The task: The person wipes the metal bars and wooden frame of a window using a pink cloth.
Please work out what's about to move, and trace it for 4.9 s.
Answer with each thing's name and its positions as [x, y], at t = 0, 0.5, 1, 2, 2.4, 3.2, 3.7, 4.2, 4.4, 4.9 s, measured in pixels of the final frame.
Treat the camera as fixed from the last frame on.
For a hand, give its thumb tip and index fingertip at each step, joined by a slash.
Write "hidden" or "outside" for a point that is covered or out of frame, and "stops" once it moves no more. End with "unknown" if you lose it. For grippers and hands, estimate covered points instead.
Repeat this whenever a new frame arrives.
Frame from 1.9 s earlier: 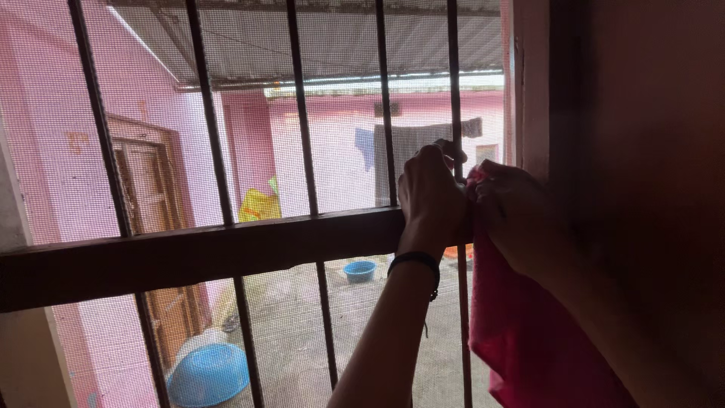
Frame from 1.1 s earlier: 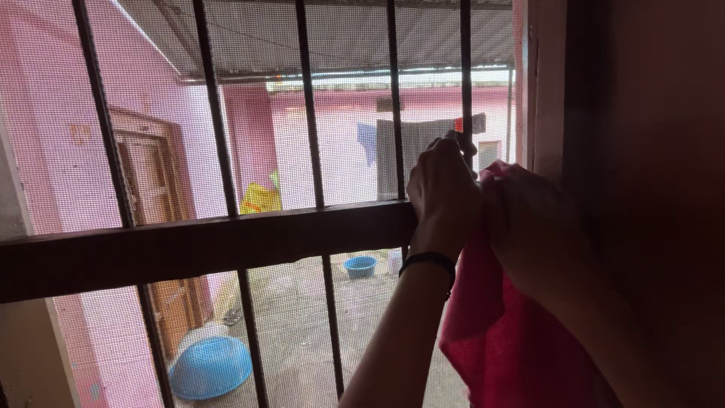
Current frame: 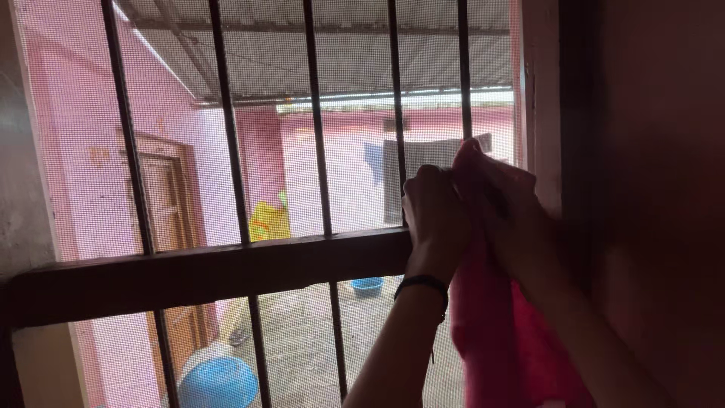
pink cloth: [502, 306] [465, 263] [455, 253] [437, 217] [441, 159] [428, 166] [432, 219] [426, 137] [436, 157] [424, 225]
left hand: [453, 175]/[461, 188] [443, 118]/[434, 109] [375, 50]/outside [383, 47]/[370, 41] [379, 49]/[368, 44] [383, 46]/[377, 50] [387, 48]/[380, 50] [385, 43]/[378, 48] [386, 45]/[379, 51] [379, 46]/[371, 47]
right hand: [475, 193]/[475, 164] [438, 105]/[450, 79] [454, 171]/[462, 154] [441, 70]/[471, 46] outside [435, 6]/outside [448, 123]/[463, 117] outside outside [447, 139]/[457, 135]

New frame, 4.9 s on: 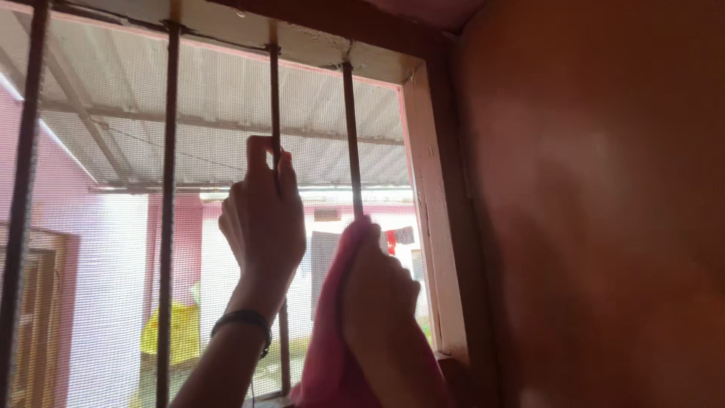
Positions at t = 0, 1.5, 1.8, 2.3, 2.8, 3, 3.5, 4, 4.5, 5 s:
pink cloth: [331, 346] [289, 358] [271, 302] [271, 348] [272, 304] [272, 364] [270, 303] [287, 332] [211, 244] [212, 264]
left hand: [284, 157]/[277, 157] [266, 196]/[229, 198] [187, 175]/[164, 159] [193, 158]/[197, 143] [186, 161]/[195, 148] [183, 156]/[189, 143] [180, 164]/[192, 149] [194, 168]/[197, 152] [185, 196]/[171, 190] [90, 157]/[57, 87]
right hand: [356, 249]/[367, 244] [277, 220]/[278, 217] [283, 154]/[287, 168] [303, 289]/[307, 287] [285, 154]/[287, 165] [294, 287]/[294, 287] [293, 165]/[298, 156] [312, 207]/[325, 218] [190, 62]/[211, 51] [189, 78]/[211, 85]

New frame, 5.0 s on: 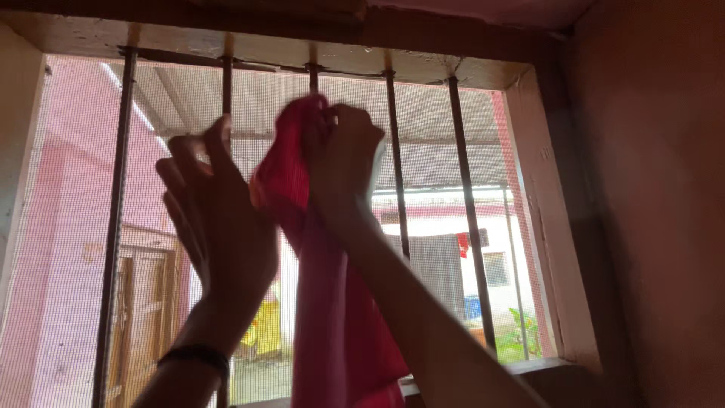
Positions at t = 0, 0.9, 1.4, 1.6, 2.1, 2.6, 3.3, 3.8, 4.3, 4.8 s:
pink cloth: [328, 272] [298, 339] [328, 351] [307, 309] [212, 287] [230, 281] [245, 304] [257, 250] [250, 303] [245, 273]
left hand: [240, 184]/[220, 130] [226, 181]/[234, 169] [240, 190]/[225, 176] [254, 172]/[278, 183] [147, 149]/[140, 138] [235, 153]/[209, 144] [234, 190]/[246, 209] [232, 86]/[239, 111] [227, 173]/[248, 204] [224, 125]/[249, 169]
right hand: [308, 109]/[323, 111] [321, 240]/[319, 226] [355, 220]/[359, 218] [301, 153]/[277, 144] [348, 154]/[342, 157] [322, 130]/[307, 148] [327, 146]/[310, 140] [328, 159]/[313, 151] [326, 152]/[312, 150] [326, 158]/[312, 155]

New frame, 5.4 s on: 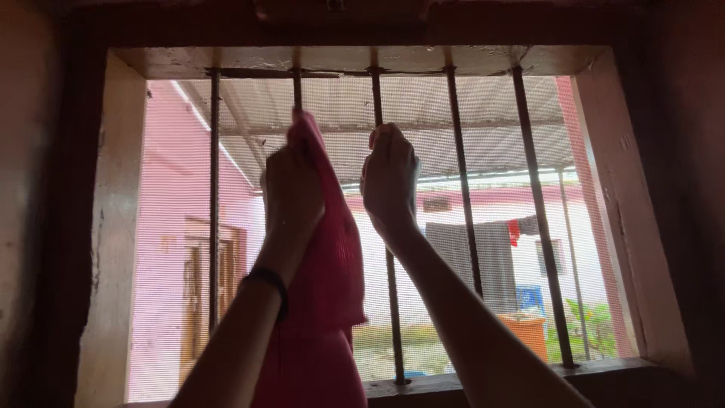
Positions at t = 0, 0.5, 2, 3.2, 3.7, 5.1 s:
pink cloth: [323, 278] [342, 331] [270, 227] [260, 299] [241, 362] [113, 326]
left hand: [300, 148]/[311, 167] [306, 232]/[330, 254] [252, 103]/[226, 97] [235, 173]/[234, 174] [227, 219]/[243, 223] [82, 154]/[115, 170]
right hand: [387, 152]/[374, 145] [379, 140]/[389, 140] [307, 157]/[312, 160] [305, 154]/[312, 156] [304, 154]/[308, 154] [132, 187]/[159, 142]

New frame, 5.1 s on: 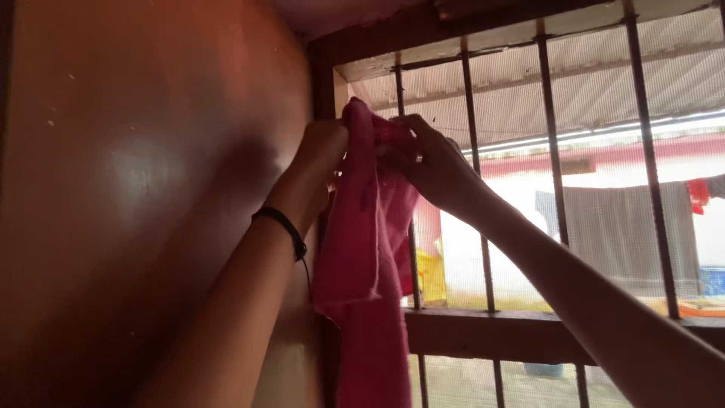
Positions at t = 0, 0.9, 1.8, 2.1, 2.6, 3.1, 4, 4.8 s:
pink cloth: [368, 244] [277, 202] [288, 117] [309, 171] [253, 140] [301, 184] [268, 147] [310, 162]
left hand: [346, 137]/[363, 146] [203, 11]/outside outside outside outside outside outside outside
right hand: [384, 154]/[389, 125] [264, 99]/[258, 87] [217, 2]/outside [266, 55]/[291, 36] [217, 18]/outside [261, 72]/[286, 47] [184, 25]/outside [270, 38]/[288, 23]

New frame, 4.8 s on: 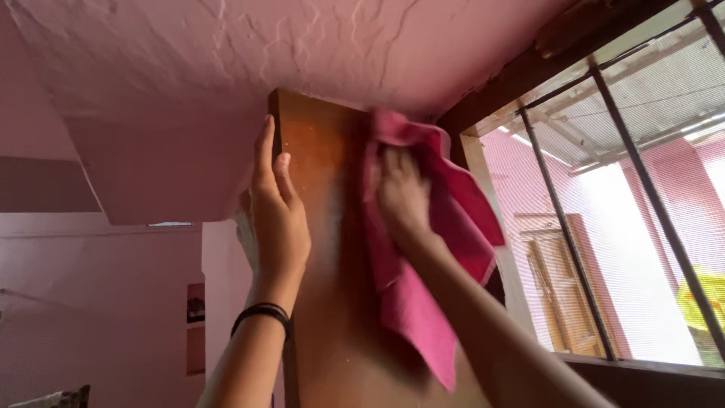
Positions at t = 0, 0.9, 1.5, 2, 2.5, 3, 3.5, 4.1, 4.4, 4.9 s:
pink cloth: [433, 238] [396, 212] [449, 230] [418, 199] [411, 199] [460, 229] [369, 208] [437, 255] [366, 274] [448, 256]
left hand: [283, 151]/[266, 114] [286, 176]/[271, 123] [329, 135]/[312, 93] [330, 120]/[296, 77] [320, 102]/[270, 63] [315, 100]/[267, 69] [306, 109]/[270, 68] [316, 125]/[270, 87] [305, 145]/[264, 106] [307, 182]/[266, 142]
right hand: [380, 168]/[389, 149] [324, 161]/[332, 138] [408, 167]/[416, 145] [372, 156]/[379, 123] [333, 167]/[334, 136] [414, 158]/[425, 138] [312, 170]/[311, 134] [379, 187]/[400, 172] [311, 225]/[319, 177] [392, 178]/[408, 160]

